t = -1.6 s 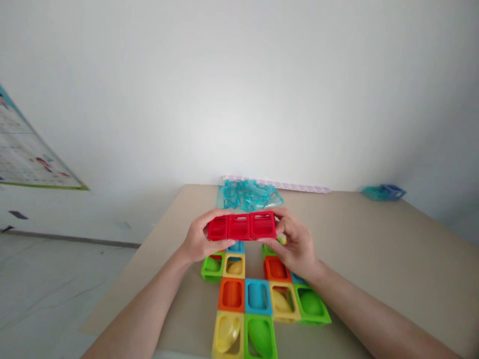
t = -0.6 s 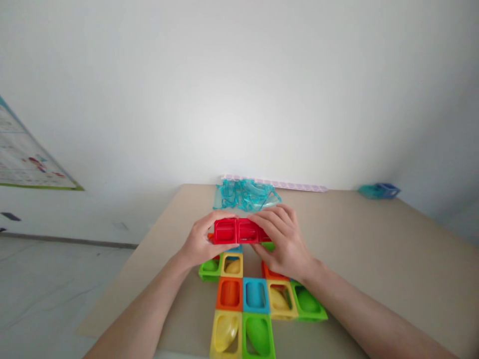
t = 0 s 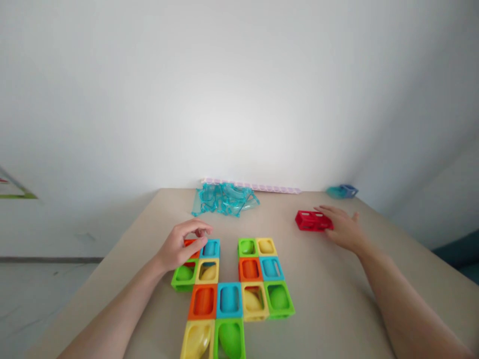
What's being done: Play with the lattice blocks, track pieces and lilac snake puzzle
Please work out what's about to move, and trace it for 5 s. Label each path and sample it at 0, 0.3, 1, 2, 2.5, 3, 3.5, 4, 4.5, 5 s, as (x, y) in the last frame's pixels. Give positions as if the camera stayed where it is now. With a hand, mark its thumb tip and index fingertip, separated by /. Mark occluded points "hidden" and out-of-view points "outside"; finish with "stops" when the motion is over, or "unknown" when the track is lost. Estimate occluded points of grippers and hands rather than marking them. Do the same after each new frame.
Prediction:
blue lattice block: (210, 248) (210, 248) (210, 248) (210, 248) (212, 248) (212, 234) (205, 227) (199, 225) (208, 222) (215, 229)
blue lattice block: (230, 300) (230, 300) (230, 300) (230, 300) (230, 300) (230, 300) (225, 299) (224, 286) (220, 272) (229, 261)
orange lattice block: (204, 301) (204, 301) (204, 301) (204, 301) (204, 301) (204, 301) (204, 301) (199, 292) (197, 281) (197, 280)
left hand: (206, 239)/(212, 232) (209, 243)/(215, 240) (211, 240)/(209, 248) (211, 240)/(208, 248) (204, 231)/(212, 236) (213, 244)/(207, 237) (207, 235)/(201, 229) (200, 233)/(195, 226) (211, 229)/(204, 227) (220, 238)/(211, 231)
right hand: (325, 227)/(314, 211) (296, 217)/(300, 209) (257, 245)/(250, 241) (242, 253)/(234, 238) (213, 252)/(215, 245) (216, 253)/(221, 242) (214, 315)/(230, 288) (219, 293)/(227, 283) (216, 286)/(224, 289) (231, 243)/(239, 259)

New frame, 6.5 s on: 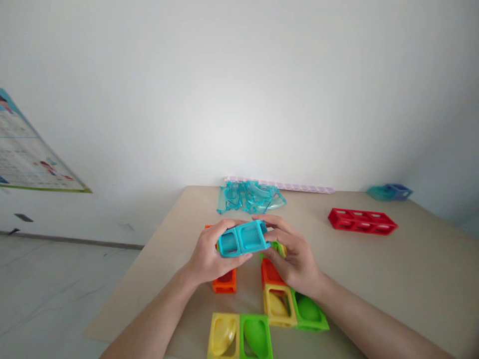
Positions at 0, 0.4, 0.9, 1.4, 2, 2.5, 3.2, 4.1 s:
blue lattice block: (230, 242) (229, 231) (250, 243) (251, 247) (245, 245) (248, 249) (247, 244) (249, 244)
blue lattice block: (253, 236) (245, 221) (266, 236) (269, 241) (264, 241) (270, 250) (272, 245) (274, 246)
blue lattice block: (308, 272) (308, 272) (291, 268) (298, 269) (315, 237) (302, 250) stops
left hand: (249, 255)/(243, 228) (242, 234)/(232, 229) (258, 252)/(252, 235) (259, 257)/(256, 236) (254, 256)/(252, 235) (252, 262)/(254, 237) stops
right hand: (266, 243)/(262, 241) (288, 249)/(317, 269) (273, 257)/(290, 273) (285, 270)/(297, 284) (309, 230)/(297, 240) (288, 222)/(281, 237) (294, 229)/(266, 228) (278, 264)/(278, 239)

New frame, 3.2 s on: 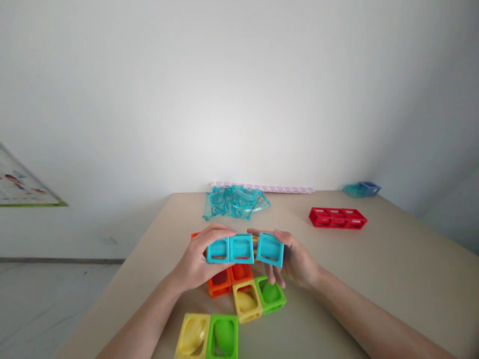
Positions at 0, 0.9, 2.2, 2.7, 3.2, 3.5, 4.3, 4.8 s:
blue lattice block: (218, 249) (218, 250) (222, 255) (315, 245) (348, 260) stops
blue lattice block: (242, 248) (242, 249) (246, 251) (338, 249) (373, 265) stops
blue lattice block: (270, 250) (267, 250) (267, 247) (355, 247) hidden hidden hidden (401, 264)
left hand: (232, 262)/(235, 237) (231, 265)/(232, 238) (233, 269)/(233, 239) (229, 258)/(235, 234) (226, 255)/(234, 238) (226, 254)/(233, 237) (222, 248)/(228, 238) (206, 232)/(213, 228)
right hand: (270, 230)/(248, 231) (256, 266)/(257, 241) (261, 260)/(252, 236) (344, 248)/(339, 232) (327, 226)/(319, 216) (334, 233)/(324, 220) (344, 230)/(335, 220) (247, 257)/(241, 239)

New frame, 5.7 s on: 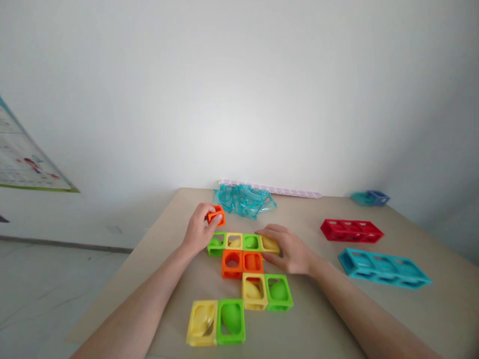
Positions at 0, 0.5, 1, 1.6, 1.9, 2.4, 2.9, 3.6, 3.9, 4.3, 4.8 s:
orange lattice block: (216, 216) (230, 225) (233, 228) (227, 237) (220, 229) (228, 231) (227, 230) (221, 225) (222, 225) (222, 225) (219, 228)
orange lattice block: (232, 263) (234, 263) (239, 265) (251, 233) (243, 222) (250, 225) (248, 223) (240, 215) (242, 217) (241, 217) (245, 222)
orange lattice block: (252, 262) (252, 262) (252, 262) (252, 262) (252, 262) (255, 263) (251, 257) (242, 254) (246, 255) (273, 226) (277, 232)
yellow lattice block: (254, 291) (254, 291) (254, 291) (254, 291) (254, 291) (254, 291) (255, 286) (242, 272) (244, 271) (240, 253) (240, 253)
green lattice block: (278, 291) (278, 291) (278, 291) (278, 291) (278, 291) (278, 291) (280, 293) (261, 267) (264, 270) (255, 270) (255, 270)
left hand: (218, 217)/(215, 218) (229, 224)/(229, 224) (239, 233)/(229, 224) (243, 250)/(240, 227) (235, 235)/(229, 219) (240, 238)/(235, 220) (240, 237)/(234, 220) (233, 228)/(226, 216) (236, 229)/(228, 216) (235, 230)/(228, 215) (234, 239)/(225, 215)
right hand: (266, 256)/(256, 236) (235, 273)/(235, 259) (243, 260)/(241, 265) (260, 247)/(259, 246) (264, 245)/(267, 251) (258, 255)/(265, 273) (259, 248)/(268, 270) (247, 268)/(256, 273) (250, 269)/(255, 274) (266, 240)/(274, 243) (269, 243)/(283, 221)

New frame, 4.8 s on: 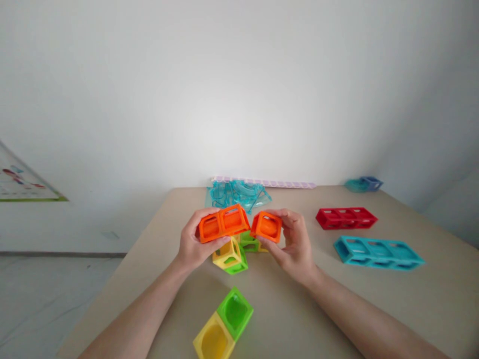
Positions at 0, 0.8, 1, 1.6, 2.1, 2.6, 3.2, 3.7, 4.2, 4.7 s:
blue lattice block: (352, 250) (352, 250) (352, 250) (352, 250) (345, 245) (348, 245) (347, 247) (349, 248) (345, 243) (345, 242)
blue lattice block: (377, 253) (377, 253) (377, 253) (377, 253) (369, 245) stops
blue lattice block: (403, 256) (403, 256) (403, 256) (403, 256) (386, 242) (389, 240) (390, 240) (389, 242) (395, 242) (394, 240)
orange lattice block: (211, 227) (228, 229) (254, 213) (369, 282) (358, 268) (361, 268) (365, 280) (381, 296) (377, 293) (367, 282)
orange lattice block: (235, 219) (251, 231) (279, 226) (420, 301) (402, 289) hidden hidden (403, 286) stops
orange lattice block: (267, 227) (277, 232) (306, 228) (451, 307) (420, 300) (436, 300) (459, 299) hidden hidden hidden
green lattice block: (237, 265) (232, 279) (228, 277) stops
left hand: (227, 237)/(216, 213) (236, 250)/(222, 202) (231, 247)/(229, 208) (226, 243)/(236, 234) stops
right hand: (262, 238)/(275, 215) (259, 233)/(272, 217) (288, 226)/(297, 216) (419, 279)/(430, 289) (358, 237)/(380, 232) (357, 244)/(366, 236) (362, 255)/(356, 239) (381, 272)/(362, 243) (369, 265)/(357, 237) (356, 256)/(348, 226)

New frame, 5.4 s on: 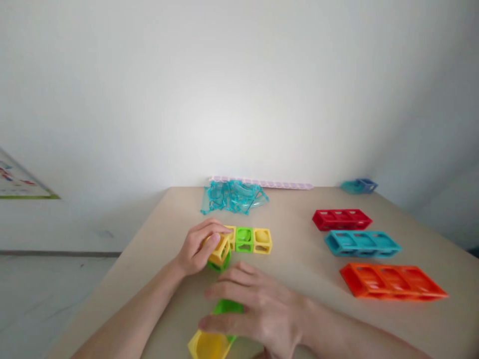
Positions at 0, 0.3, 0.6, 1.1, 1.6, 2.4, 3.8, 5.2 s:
yellow lattice block: (262, 240) (262, 240) (262, 240) (262, 240) (262, 240) (262, 240) (259, 240) (221, 230)
yellow lattice block: (219, 249) (214, 247) (210, 251) (207, 255) (189, 275) hidden (183, 277) (183, 277)
yellow lattice block: (209, 344) (225, 306) (234, 273) (235, 267) (239, 266) (243, 265) (221, 266) (237, 265)
green lattice block: (222, 263) (217, 262) (211, 267) (210, 275) (214, 274) (227, 261) (201, 274) (201, 274)
green lattice block: (228, 314) (252, 305) (257, 277) (257, 267) (260, 264) (262, 265) (243, 265) (257, 259)
left hand: (217, 236)/(230, 235) (217, 236)/(226, 234) (208, 235)/(222, 235) (216, 249)/(221, 243) (189, 286)/(190, 272) (248, 281)/(253, 229) (223, 258)/(240, 241) (224, 237)/(218, 230)
right hand: outside/(208, 322) (248, 325)/(223, 290) (251, 290)/(235, 263) (255, 279)/(239, 257) (261, 276)/(242, 253) (259, 274)/(240, 251) (257, 232)/(253, 236) (250, 247)/(243, 241)

